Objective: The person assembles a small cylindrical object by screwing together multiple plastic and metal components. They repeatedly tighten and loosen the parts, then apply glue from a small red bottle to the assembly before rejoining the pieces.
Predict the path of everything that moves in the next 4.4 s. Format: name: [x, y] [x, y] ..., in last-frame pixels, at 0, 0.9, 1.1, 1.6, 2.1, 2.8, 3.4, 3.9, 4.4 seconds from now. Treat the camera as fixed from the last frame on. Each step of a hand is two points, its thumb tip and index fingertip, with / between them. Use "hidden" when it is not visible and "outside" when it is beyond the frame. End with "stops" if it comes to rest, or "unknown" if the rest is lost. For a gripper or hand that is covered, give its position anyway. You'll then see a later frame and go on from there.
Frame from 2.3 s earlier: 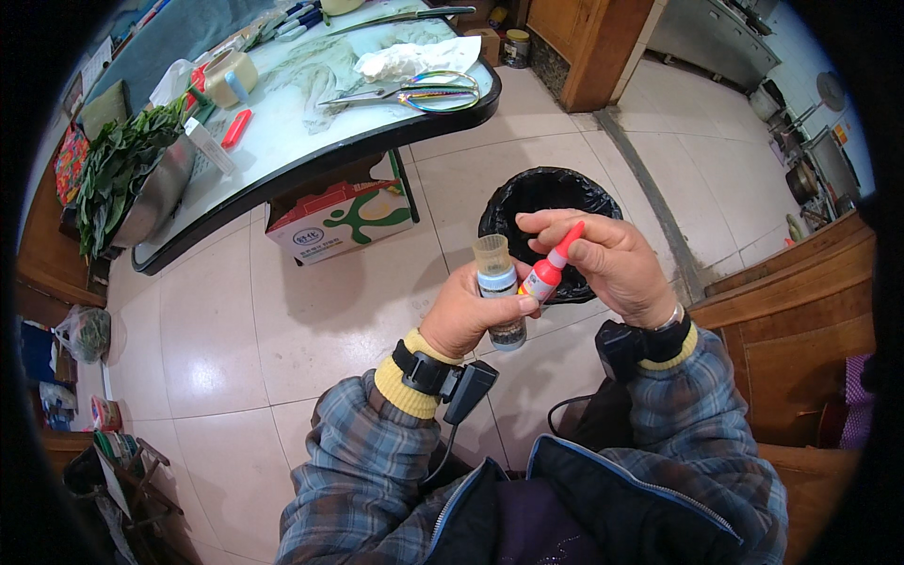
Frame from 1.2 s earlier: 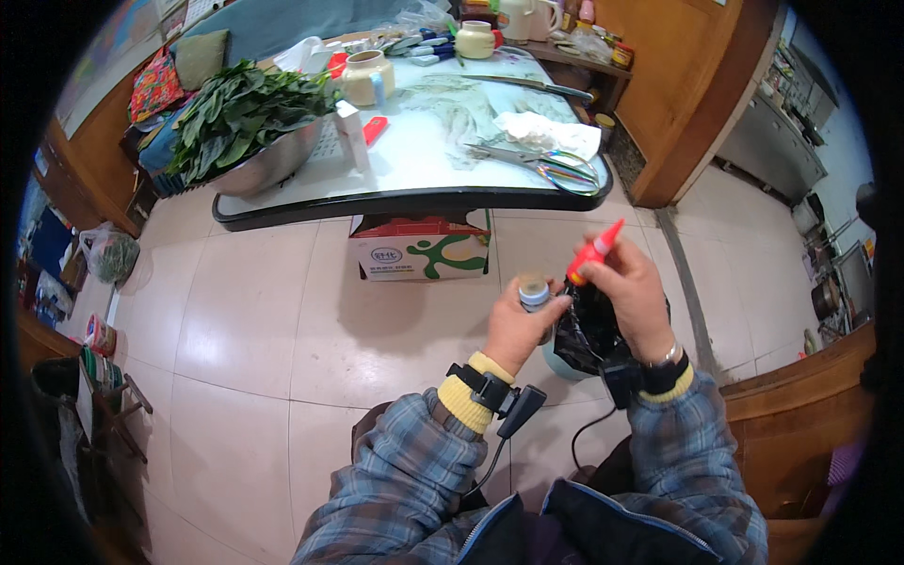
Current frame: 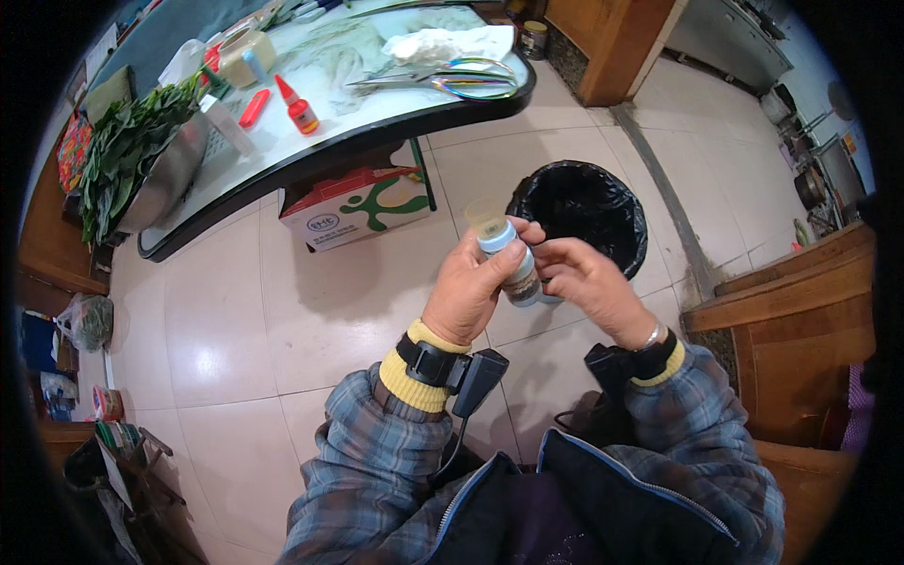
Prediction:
blue and clear cylindrical faucet filter: [510, 263] [601, 289] [594, 284] [556, 259] [544, 255] [546, 264] [625, 215] [609, 243] [604, 255]
left hand: [519, 243]/[522, 222] [606, 325]/[617, 264] [600, 321]/[609, 260] [559, 267]/[539, 211] [554, 259]/[536, 215] [526, 233]/[535, 227] [571, 269]/[566, 245] [596, 296]/[570, 252] [598, 301]/[572, 259]
right hand: [547, 282]/[541, 252] [581, 304]/[582, 248] [575, 310]/[574, 253] [658, 227]/[602, 202] [600, 254]/[598, 214] [574, 274]/[553, 257] [646, 233]/[612, 203] [624, 271]/[590, 216] [609, 284]/[583, 227]

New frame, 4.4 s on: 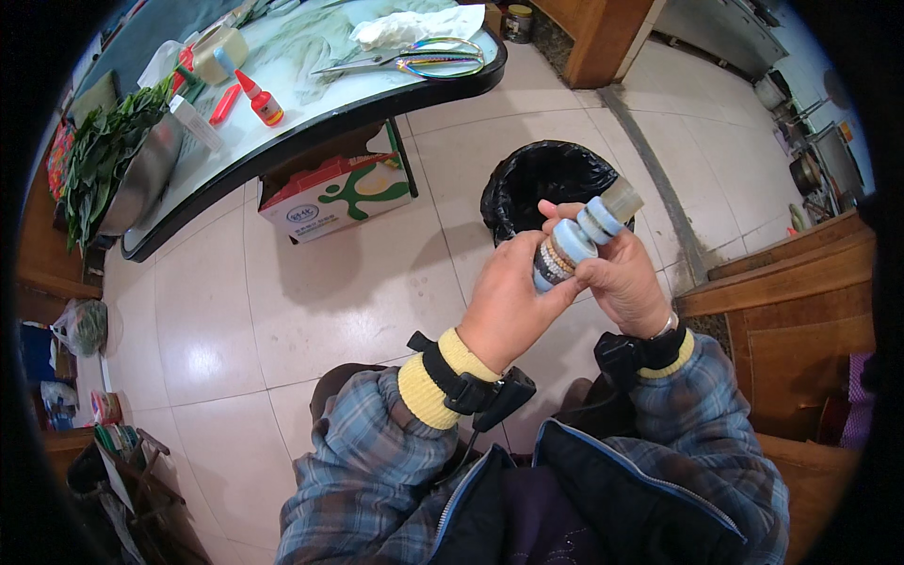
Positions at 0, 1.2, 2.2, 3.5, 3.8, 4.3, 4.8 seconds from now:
blue and clear cylindrical faucet filter: [581, 236] [618, 240] [585, 210] [601, 214] [604, 222] [611, 234] [609, 226]
left hand: [576, 285]/[548, 241] [599, 310]/[592, 252] [576, 265]/[564, 239] [570, 264]/[546, 215] [569, 276]/[544, 209] [554, 280]/[558, 238] [577, 282]/[548, 223]
right hand: [584, 266]/[559, 207] [635, 262]/[583, 232] [621, 220]/[559, 186] [611, 245]/[585, 178] [605, 257]/[586, 180] [605, 277]/[585, 192] [610, 264]/[587, 184]

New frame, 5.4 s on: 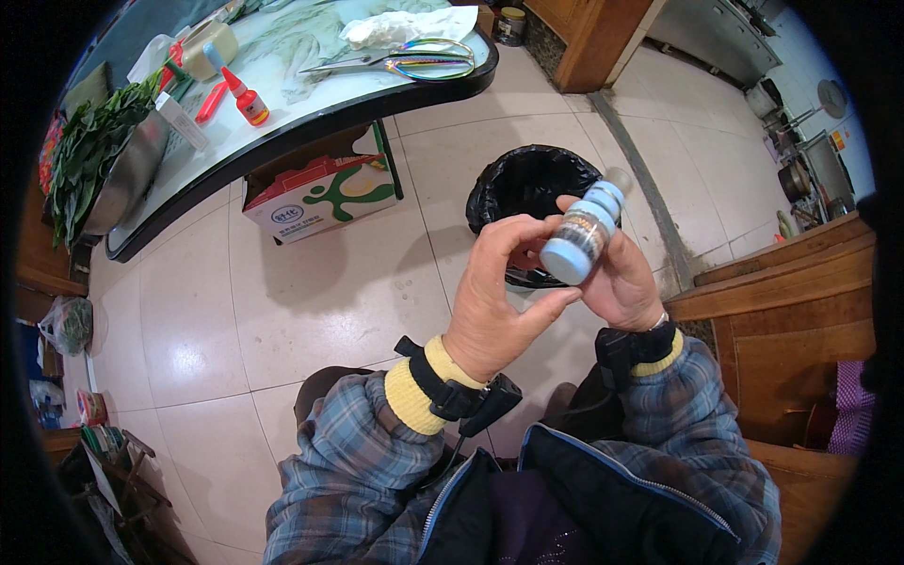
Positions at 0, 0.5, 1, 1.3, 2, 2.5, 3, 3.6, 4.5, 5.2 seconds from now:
blue and clear cylindrical faucet filter: [588, 227] [587, 212] [582, 217] [582, 226] [564, 251] [535, 242] [542, 247] [530, 306] [566, 285] [557, 294]
left hand: [566, 295]/[545, 228] [555, 276]/[540, 229] [561, 270]/[534, 233] [563, 281]/[537, 241] [563, 307]/[551, 272] [510, 269]/[493, 229] [505, 268]/[498, 206] [550, 352]/[571, 297] [554, 324]/[566, 248] [572, 311]/[578, 274]
right hand: [623, 232]/[561, 200] [627, 203]/[573, 195] [609, 223]/[572, 197] [574, 246]/[566, 200] [537, 297]/[539, 229] [577, 268]/[555, 197] [593, 281]/[555, 205] [518, 354]/[494, 292] [523, 303]/[534, 249] [521, 296]/[533, 250]

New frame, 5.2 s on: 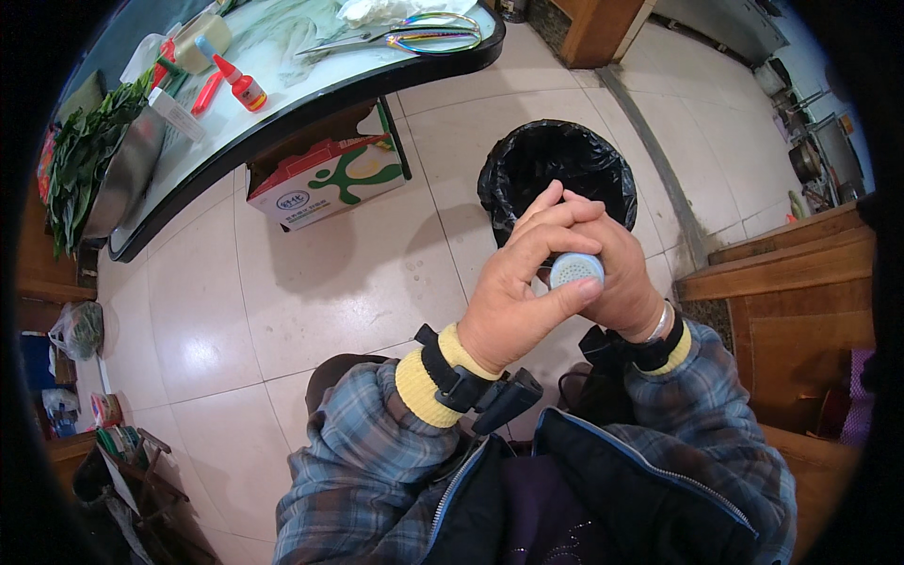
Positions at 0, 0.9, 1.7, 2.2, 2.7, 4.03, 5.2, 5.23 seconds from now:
blue and clear cylindrical faucet filter: [576, 274] [589, 250] [591, 253] [595, 256] [600, 259] [597, 259] [590, 250] [590, 250]
left hand: [593, 292]/[599, 252] [578, 282]/[590, 221] [586, 284]/[606, 253] [587, 291]/[606, 260] [586, 296]/[599, 277] [582, 294]/[581, 273] [582, 280]/[595, 249] [582, 281]/[596, 249]
right hand: [538, 276]/[551, 228] [543, 265]/[571, 218] [553, 268]/[577, 219] [553, 271]/[576, 223] [554, 278]/[580, 225] [547, 290]/[573, 230] [554, 269]/[579, 222] [555, 268]/[579, 221]

